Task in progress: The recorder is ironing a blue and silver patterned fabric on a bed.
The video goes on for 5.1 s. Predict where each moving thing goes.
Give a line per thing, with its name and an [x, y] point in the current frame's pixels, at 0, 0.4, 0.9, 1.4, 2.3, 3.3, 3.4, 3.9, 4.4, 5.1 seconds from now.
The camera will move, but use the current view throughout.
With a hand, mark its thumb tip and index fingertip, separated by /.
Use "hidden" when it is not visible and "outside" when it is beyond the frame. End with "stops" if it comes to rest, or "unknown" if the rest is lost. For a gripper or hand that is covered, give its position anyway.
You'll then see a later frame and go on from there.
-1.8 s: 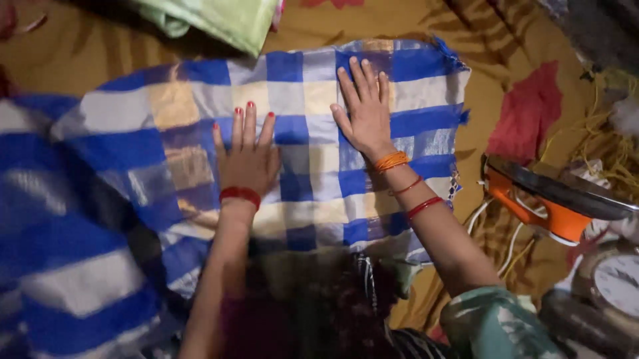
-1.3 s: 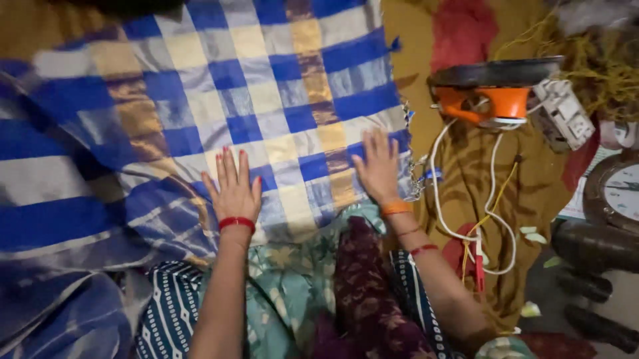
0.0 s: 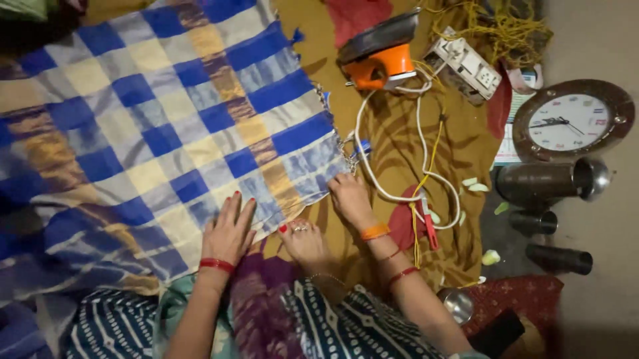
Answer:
orange and white electric iron: [381, 55] [381, 55] [381, 55] [403, 38] outside [372, 43] [372, 43] [372, 43] [372, 43] [369, 53]
blue and silver checked fabric: [150, 145] [153, 140] [156, 139] [230, 87] stops
left hand: [254, 229]/[252, 200] [250, 227]/[246, 221] [263, 233]/[263, 217] [294, 204]/[303, 177] [262, 146]/[251, 119] [256, 180]/[258, 164] [250, 176]/[245, 154] [246, 181]/[229, 165] [267, 164]/[249, 140] [368, 111]/[356, 83]
right hand: [332, 188]/[331, 184] [319, 193]/[312, 181] [313, 186]/[316, 184] [391, 76]/[417, 68] [369, 26]/[380, 15] [440, 65]/[472, 47] [440, 70]/[470, 47] [432, 92]/[464, 65] [422, 71]/[433, 54] [380, 79]/[393, 63]

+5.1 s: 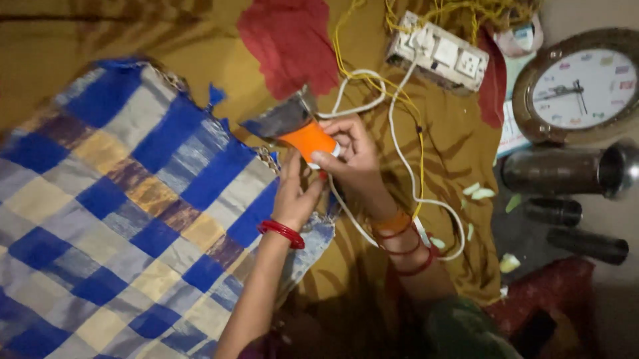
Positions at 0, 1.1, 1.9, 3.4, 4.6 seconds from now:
orange and white electric iron: [297, 130] [293, 114] [308, 124] [302, 87] [187, 162]
left hand: [321, 179]/[299, 146] [277, 210]/[257, 181] [265, 227]/[248, 189] [226, 223]/[200, 201] [175, 232]/[159, 214]
right hand: [319, 156]/[331, 132] [323, 136]/[334, 111] [330, 139]/[329, 115] [305, 118]/[319, 93] [221, 195]/[216, 177]

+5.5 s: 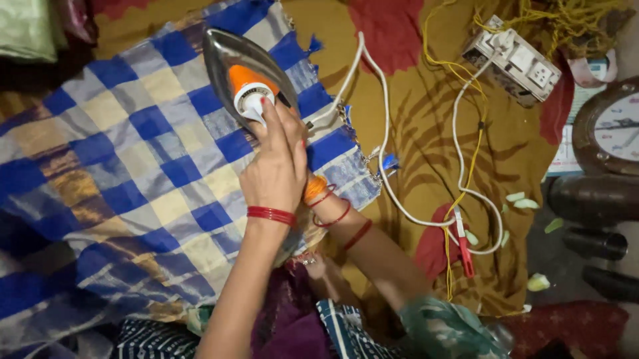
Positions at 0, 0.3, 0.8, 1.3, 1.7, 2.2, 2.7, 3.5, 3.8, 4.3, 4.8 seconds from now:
orange and white electric iron: [250, 82] [250, 83] [260, 72] [262, 74] [261, 73] [263, 76] [269, 73] [295, 94] [332, 124] [354, 129] [357, 131]
left hand: [298, 140]/[263, 101] [296, 138]/[245, 99] [303, 142]/[249, 98] [303, 141]/[256, 92] [274, 117]/[253, 78] [266, 95]/[273, 68] [276, 88]/[276, 67] [242, 99]/[242, 76] [204, 99]/[236, 84] [262, 133]/[288, 108] [308, 146]/[317, 114]
right hand: [254, 123]/[259, 111] [254, 117]/[250, 104] [249, 105]/[253, 100] [260, 105]/[269, 98] [267, 110]/[274, 98] [278, 113]/[279, 94] [282, 108]/[284, 90] [301, 128]/[308, 110] [331, 150]/[338, 130] [367, 152]/[373, 133] [364, 154]/[371, 135]

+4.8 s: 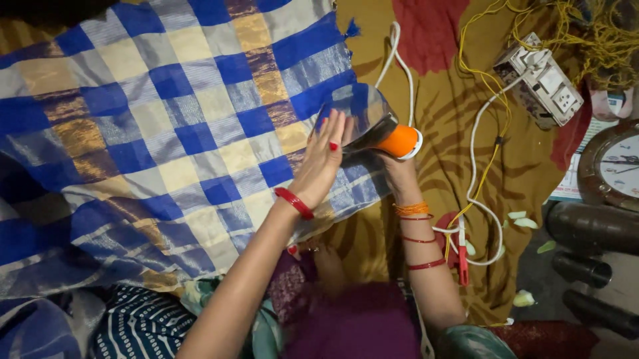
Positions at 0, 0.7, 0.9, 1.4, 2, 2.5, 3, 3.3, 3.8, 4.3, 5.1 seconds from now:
orange and white electric iron: [369, 126] [363, 123] [365, 123] [365, 123] [367, 124] [361, 124] [363, 123] [363, 123] [362, 124] [363, 123] [336, 118]
left hand: [333, 141]/[339, 105] [307, 126]/[318, 91] [316, 124]/[325, 90] [319, 116]/[325, 88] [328, 130]/[340, 100] [310, 127]/[325, 94] [304, 148]/[318, 121] [305, 147]/[321, 122] [304, 146]/[321, 122] [308, 140]/[327, 113] [283, 118]/[300, 94]
right hand: [373, 150]/[383, 131] [371, 149]/[379, 131] [370, 150]/[378, 131] [370, 149]/[378, 131] [369, 149]/[378, 130] [369, 149]/[376, 130] [369, 147]/[378, 130] [368, 148]/[376, 131] [368, 148]/[376, 131] [366, 146]/[374, 130] [343, 134]/[355, 121]

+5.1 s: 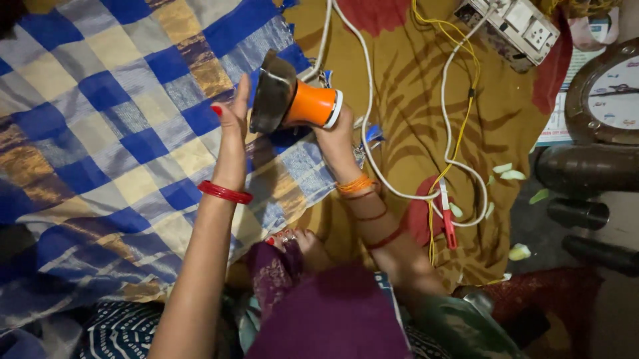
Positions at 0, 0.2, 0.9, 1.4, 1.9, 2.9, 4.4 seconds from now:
orange and white electric iron: [293, 98] [294, 96] [299, 98] [271, 86] [281, 128] [312, 123] [237, 108]
left hand: [218, 107]/[244, 76] [212, 107]/[239, 74] [201, 113]/[220, 74] [218, 154]/[201, 128] [238, 155]/[211, 125] [239, 153]/[215, 124] [200, 193]/[165, 176]
right hand: [303, 115]/[314, 99] [303, 112]/[313, 96] [308, 114]/[322, 98] [308, 112]/[306, 89] [278, 138]/[287, 121] [308, 107]/[325, 107] [222, 107]/[243, 86]

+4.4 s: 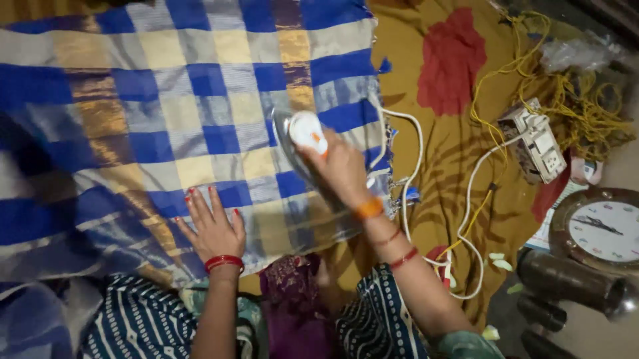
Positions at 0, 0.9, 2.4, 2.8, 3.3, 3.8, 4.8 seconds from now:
orange and white electric iron: [310, 150] [292, 205] [332, 208] [373, 213] [363, 202] [362, 219] [329, 229]
blue and silver checked fabric: [190, 142] [190, 142] [217, 151] [218, 159] [211, 167] [216, 164] [208, 170]
left hand: [234, 211]/[209, 187] [218, 228]/[189, 206] [293, 245]/[307, 238] [302, 249]/[305, 253] [292, 256]/[291, 252] [290, 256]/[286, 251] [252, 259]/[260, 258]
right hand: [300, 146]/[319, 133] [283, 232]/[293, 209] [338, 214]/[328, 204] [389, 224]/[376, 221] [378, 215]/[370, 209] [374, 234]/[364, 229] [338, 242]/[330, 236]

